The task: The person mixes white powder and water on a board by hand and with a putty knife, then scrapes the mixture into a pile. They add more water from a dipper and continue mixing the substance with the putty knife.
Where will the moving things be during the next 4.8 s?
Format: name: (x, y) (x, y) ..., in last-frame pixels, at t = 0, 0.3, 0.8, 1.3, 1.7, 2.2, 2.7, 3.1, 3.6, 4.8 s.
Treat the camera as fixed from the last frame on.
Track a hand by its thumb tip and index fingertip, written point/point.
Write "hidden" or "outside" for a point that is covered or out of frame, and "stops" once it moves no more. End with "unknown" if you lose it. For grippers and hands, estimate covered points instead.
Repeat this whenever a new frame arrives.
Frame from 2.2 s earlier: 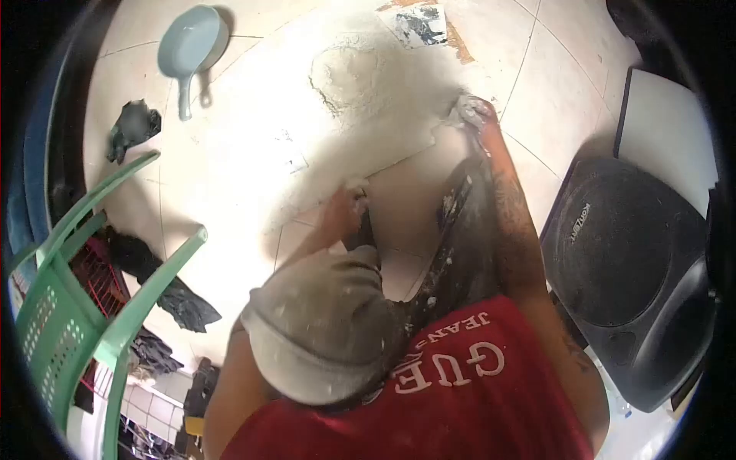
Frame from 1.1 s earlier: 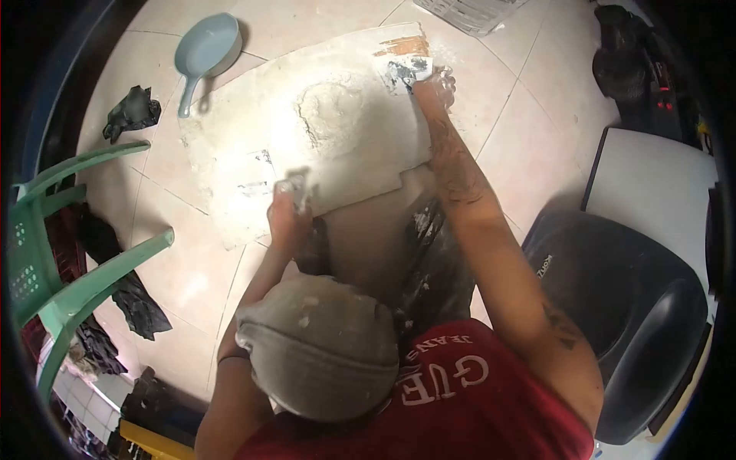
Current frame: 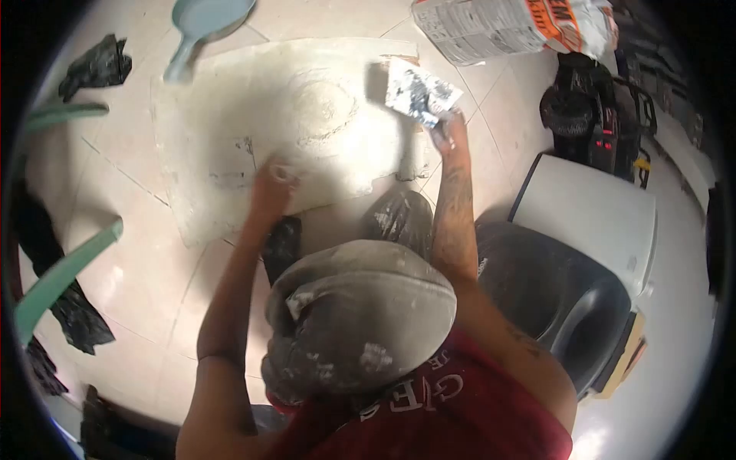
dark blue metal putty scraper with white patches: (420, 93) (315, 152) (173, 190) (155, 195) (221, 159) (329, 109) (327, 113) (335, 120) (346, 123) (328, 113)
white plaster-coated putty scraper: (230, 163) (230, 163) (205, 150) (222, 151) (286, 144) (337, 105) (332, 110) (343, 113) (346, 107) (396, 139)
left hand: (304, 175)/(291, 160) (271, 151)/(273, 138) (160, 200)/(155, 185) (148, 221)/(145, 196) (206, 165)/(201, 146) (326, 134)/(334, 114) (323, 136)/(333, 115) (332, 143)/(340, 120) (332, 149)/(344, 125) (321, 125)/(329, 113)
right hand: (431, 106)/(433, 91) (335, 167)/(333, 155) (223, 172)/(220, 156) (286, 149)/(296, 139) (304, 152)/(299, 129) (337, 122)/(349, 94) (341, 128)/(348, 102) (348, 136)/(357, 109) (354, 126)/(359, 100) (415, 146)/(414, 124)

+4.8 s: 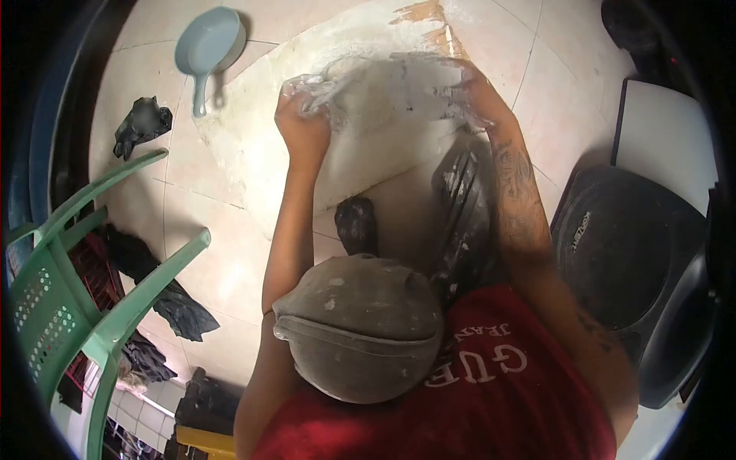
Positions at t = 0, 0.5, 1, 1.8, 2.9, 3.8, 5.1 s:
dark blue metal putty scraper with white patches: (322, 90) (341, 80) (312, 95) (321, 86) (354, 97) (335, 94) (338, 100)
white plaster-coated putty scraper: (428, 87) (405, 114) (401, 111) (355, 100) (374, 82) (347, 95) (347, 118)
left hand: (324, 102)/(325, 89) (325, 113)/(327, 83) (311, 103)/(311, 91) (330, 98)/(328, 98) (363, 128)/(365, 101) (347, 115)/(348, 93) (339, 107)/(341, 86)
right hand: (434, 87)/(430, 65) (420, 106)/(411, 92) (407, 101)/(401, 83) (366, 122)/(360, 95) (370, 100)/(366, 74) (353, 120)/(350, 92) (370, 145)/(359, 121)

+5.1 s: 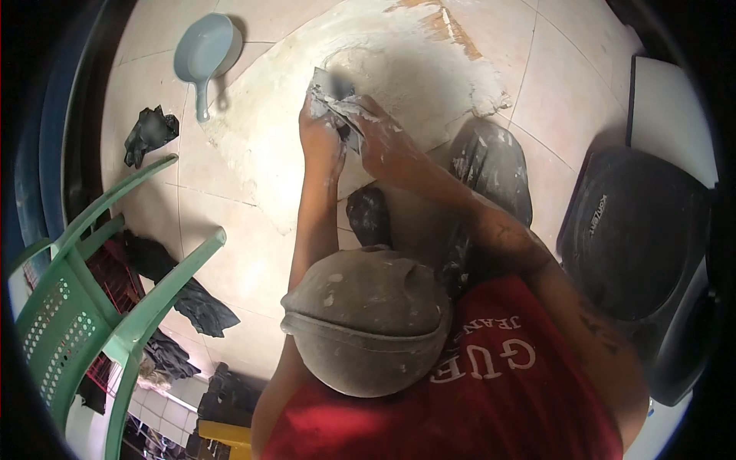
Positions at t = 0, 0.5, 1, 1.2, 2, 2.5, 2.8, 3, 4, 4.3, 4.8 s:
dark blue metal putty scraper with white patches: (333, 94) (343, 99) (336, 100) (343, 103) (338, 116) (325, 99) (340, 90) (334, 92) (349, 106) (357, 67) (319, 103)
white plaster-coated putty scraper: (343, 112) (357, 99) (347, 105) (361, 88) (395, 104) (406, 107) (361, 84) (352, 83) (410, 107) (403, 92) (408, 101)
left hand: (335, 101)/(335, 80) (352, 105)/(353, 83) (345, 101)/(350, 82) (347, 104)/(350, 83) (326, 106)/(331, 94) (329, 105)/(326, 85) (353, 115)/(356, 87) (348, 114)/(352, 89) (336, 107)/(337, 101) (298, 105)/(311, 106) (302, 122)/(278, 96)
right hand: (369, 136)/(355, 113) (365, 122)/(359, 94) (350, 122)/(342, 89) (356, 112)/(352, 80) (424, 87)/(414, 76) (421, 97)/(412, 86) (363, 111)/(357, 79) (350, 111)/(352, 81) (425, 103)/(415, 79) (422, 101)/(418, 70) (433, 127)/(417, 103)

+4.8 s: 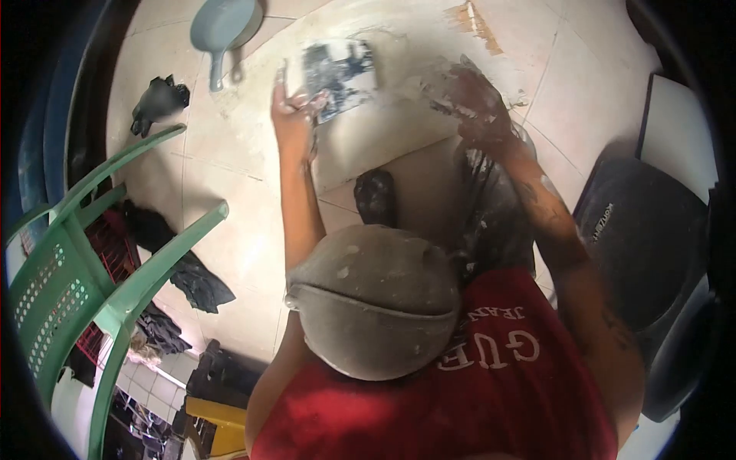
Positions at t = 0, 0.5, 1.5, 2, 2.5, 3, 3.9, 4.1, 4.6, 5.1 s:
dark blue metal putty scraper with white patches: (339, 78) (326, 67) (389, 87) (453, 70) (382, 49) (400, 70) (430, 36) (395, 29) (359, 46) (357, 51)
white plaster-coated putty scraper: (430, 85) (375, 74) (395, 124) (342, 101) (350, 77) (351, 69) (321, 107) (401, 176) stops
left hand: (320, 96)/(297, 68) (344, 82)/(349, 87) (376, 110)/(383, 114) (326, 99)/(328, 86) (344, 79)/(327, 62) (335, 65)/(342, 50) (299, 112)/(298, 103) (383, 171)/(384, 165) (398, 177)/(394, 168) (399, 177)/(394, 167)
right hand: (453, 113)/(440, 87) (446, 91)/(435, 72) (429, 90)/(415, 87) (490, 80)/(476, 61) (413, 91)/(406, 60) (411, 96)/(395, 61) (443, 33)/(438, 18) (415, 29)/(402, 19) (366, 50)/(369, 48) (370, 57)/(359, 50)

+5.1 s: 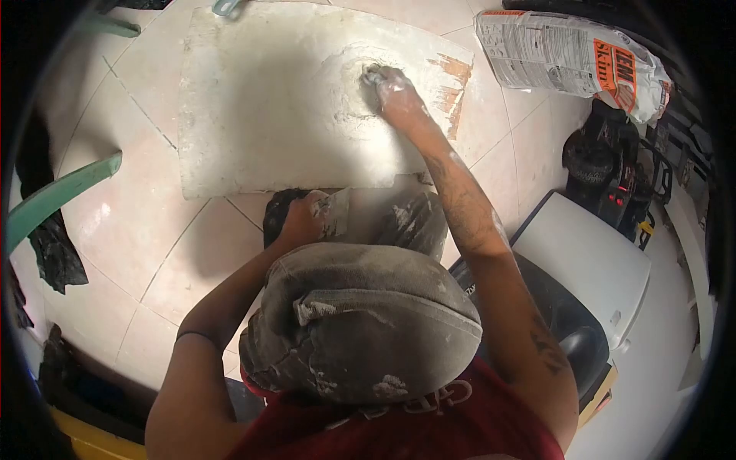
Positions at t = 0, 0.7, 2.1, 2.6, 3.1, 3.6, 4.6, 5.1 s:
dark blue metal putty scraper with white patches: (371, 78) (380, 72) (387, 86) (390, 91) (391, 108) (377, 99) (384, 95) (379, 87)
right hand: (378, 91)/(373, 78) (389, 70)/(389, 60) (393, 89)/(390, 84) (386, 92)/(395, 88) (412, 113)/(405, 106) (397, 100)/(385, 91) (391, 97)/(395, 87) (382, 94)/(391, 83)

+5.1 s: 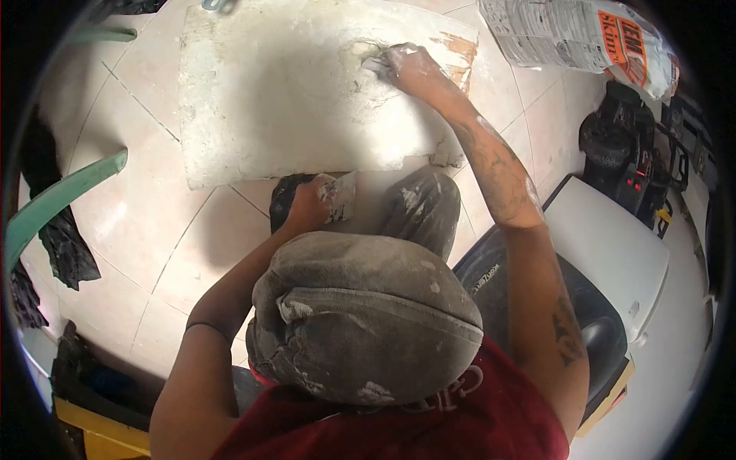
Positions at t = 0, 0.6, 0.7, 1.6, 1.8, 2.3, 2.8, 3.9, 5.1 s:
dark blue metal putty scraper with white patches: (378, 66) (393, 88) (399, 84) (387, 86) (393, 84) (399, 84) (411, 92) (440, 76) (364, 61)
white plaster-coated putty scraper: (339, 197) (339, 196) (339, 197) (338, 197) (340, 196) (340, 195) (376, 83) (412, 73) (338, 197)
left hand: (334, 191)/(332, 181) (335, 193)/(333, 184) (333, 193)/(331, 182) (332, 192)/(331, 182) (334, 193)/(331, 182) (335, 193)/(331, 183) (376, 85)/(363, 70) (405, 61)/(397, 56) (331, 186)/(335, 176)
right hand: (382, 73)/(390, 61) (390, 76)/(395, 65) (395, 70)/(401, 58) (384, 65)/(390, 58) (393, 62)/(400, 54) (407, 65)/(409, 58) (416, 86)/(428, 74) (436, 105)/(434, 92) (374, 74)/(377, 67)

